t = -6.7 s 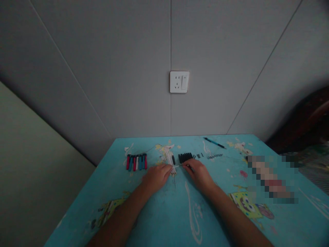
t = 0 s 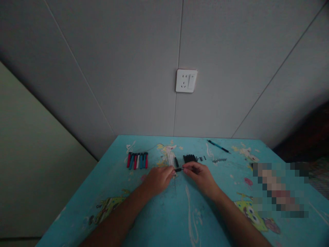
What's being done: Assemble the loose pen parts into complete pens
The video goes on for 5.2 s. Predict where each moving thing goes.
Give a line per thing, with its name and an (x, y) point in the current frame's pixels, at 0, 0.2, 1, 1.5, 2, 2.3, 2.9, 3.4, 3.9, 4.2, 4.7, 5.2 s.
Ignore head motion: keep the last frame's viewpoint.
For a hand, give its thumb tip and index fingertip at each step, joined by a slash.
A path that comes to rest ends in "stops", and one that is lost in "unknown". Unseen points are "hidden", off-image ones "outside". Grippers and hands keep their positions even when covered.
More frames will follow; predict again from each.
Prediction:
black pen grip: (178, 169) (177, 170) (178, 174) (178, 175) (177, 175) (176, 174) (179, 176) (178, 176) (178, 176) (178, 171) stops
right hand: (185, 170)/(183, 168) (185, 171)/(183, 168) (183, 175)/(181, 173) (183, 175)/(183, 177) (184, 174)/(185, 181) (182, 175)/(183, 179) (184, 174)/(185, 182) (184, 173)/(186, 184) (183, 173)/(184, 179) (184, 174)/(180, 170) (185, 172)/(186, 175) (186, 169)/(187, 180)

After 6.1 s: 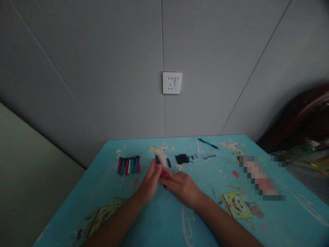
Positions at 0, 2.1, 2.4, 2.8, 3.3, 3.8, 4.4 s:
red pen barrel: (162, 176) (164, 174) (163, 178) (162, 175) (162, 175) (168, 168) (198, 154)
black pen grip: (158, 161) (160, 160) (162, 161) (159, 160) (160, 160) (155, 162) (189, 167)
small silver pen tip: (156, 155) (157, 155) (161, 154) (158, 153) (159, 153) (150, 161) (186, 172)
left hand: (162, 165)/(166, 166) (161, 166)/(163, 167) (163, 168)/(165, 169) (162, 165)/(165, 168) (162, 165)/(165, 168) (160, 165)/(162, 163) (171, 178)/(174, 173)
right hand: (167, 189)/(161, 181) (167, 192)/(163, 187) (164, 199)/(161, 191) (167, 192)/(161, 190) (166, 194)/(160, 188) (176, 172)/(172, 165) (197, 156)/(192, 152)

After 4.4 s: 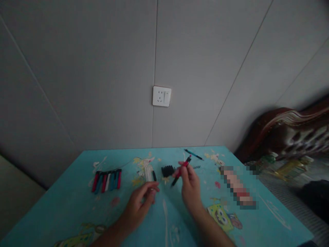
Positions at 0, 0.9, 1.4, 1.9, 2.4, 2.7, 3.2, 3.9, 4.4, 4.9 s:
red pen barrel: (184, 167) (196, 152) (199, 154) stops
black pen grip: (175, 181) (189, 150) (192, 151) (196, 150) stops
red pen barrel: (119, 180) (119, 180) (119, 180) (119, 180) (120, 177) (121, 176) (122, 174) (126, 166) (133, 170) (135, 174)
left hand: (155, 194)/(159, 188) (163, 217)/(163, 218) (163, 216)/(164, 217) (163, 216)/(170, 210) (133, 177)/(135, 177) (122, 175)/(121, 175) (125, 175)/(121, 175) (126, 170)/(126, 169) (136, 171)/(130, 161) (138, 173)/(133, 164)
right hand: (183, 168)/(178, 164) (192, 152)/(191, 151) (196, 155)/(195, 153) (199, 152)/(199, 150) (155, 191)/(152, 186) (151, 188)/(149, 181) (157, 183)/(156, 176) (157, 189)/(155, 190) (160, 188)/(159, 190) (172, 179)/(170, 179)

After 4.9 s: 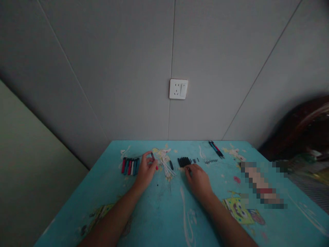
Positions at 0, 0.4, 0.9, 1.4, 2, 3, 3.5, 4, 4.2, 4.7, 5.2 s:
red pen barrel: (155, 161) (152, 159) (170, 174) (175, 175) (189, 167) (188, 181) (188, 182) (190, 183) (190, 181) (188, 165) (178, 170)
left hand: (157, 160)/(152, 153) (154, 158)/(148, 151) (171, 176)/(169, 175) (172, 177)/(171, 172) (157, 165)/(159, 162) (167, 175)/(171, 171) (170, 175)/(172, 173) (170, 175)/(172, 172) (170, 175)/(172, 172) (169, 174)/(172, 171) (173, 173)/(174, 172)
right hand: (189, 169)/(187, 169) (200, 163)/(198, 164) (177, 181)/(174, 173) (179, 179)/(175, 177) (187, 170)/(184, 169) (187, 182)/(182, 177) (191, 185)/(184, 178) (193, 187)/(186, 179) (193, 182)/(186, 174) (191, 169)/(188, 167) (186, 176)/(180, 170)

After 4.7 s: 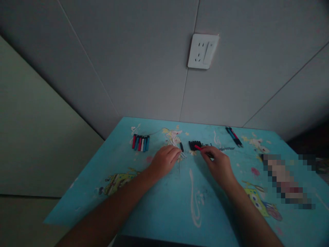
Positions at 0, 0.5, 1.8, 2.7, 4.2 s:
red pen barrel: (200, 149) (190, 153) hidden hidden hidden
left hand: (179, 155)/(182, 153) (183, 155)/(184, 154) (172, 149)/(170, 152) (173, 152)/(170, 154) (180, 163)/(180, 160)
right hand: (203, 154)/(200, 151) (197, 160)/(191, 153) (187, 156)/(187, 158) (194, 158)/(193, 159) (188, 163)/(183, 159)

